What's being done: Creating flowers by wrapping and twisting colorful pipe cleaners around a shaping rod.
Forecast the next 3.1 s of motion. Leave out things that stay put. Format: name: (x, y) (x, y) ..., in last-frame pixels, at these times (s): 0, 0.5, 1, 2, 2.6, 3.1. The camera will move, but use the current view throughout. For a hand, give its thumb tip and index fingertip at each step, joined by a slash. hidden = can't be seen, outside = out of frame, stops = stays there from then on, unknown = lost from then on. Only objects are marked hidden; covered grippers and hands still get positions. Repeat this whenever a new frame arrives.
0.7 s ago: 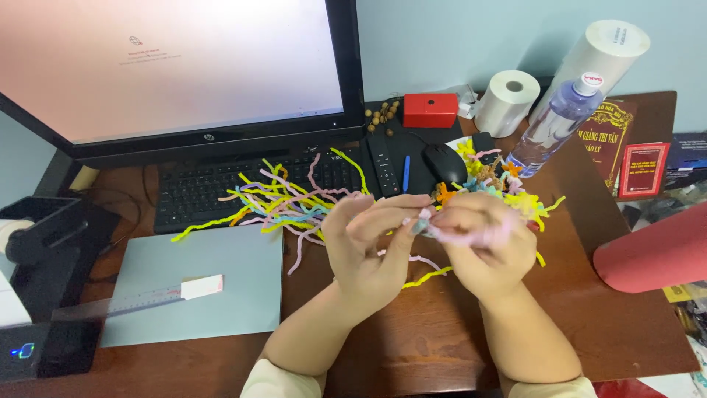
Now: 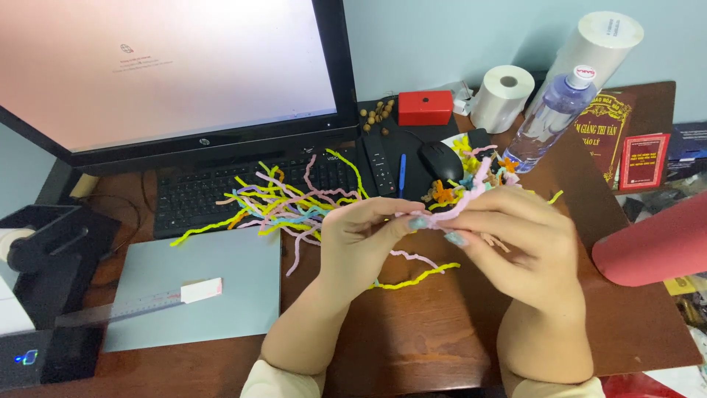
light pink pipe cleaner: (457, 208) (438, 243) (423, 229) (421, 215) (404, 231) (400, 233)
left hand: (417, 220)/(421, 207) (426, 229)/(430, 225) (408, 212)/(417, 210) (413, 218)/(411, 204) (410, 210)/(378, 163) (402, 205)/(352, 161)
right hand: (453, 226)/(445, 223) (460, 211)/(447, 213) (423, 221)/(424, 223) (439, 198)/(434, 204) (424, 210)/(422, 216) (420, 210)/(417, 208)

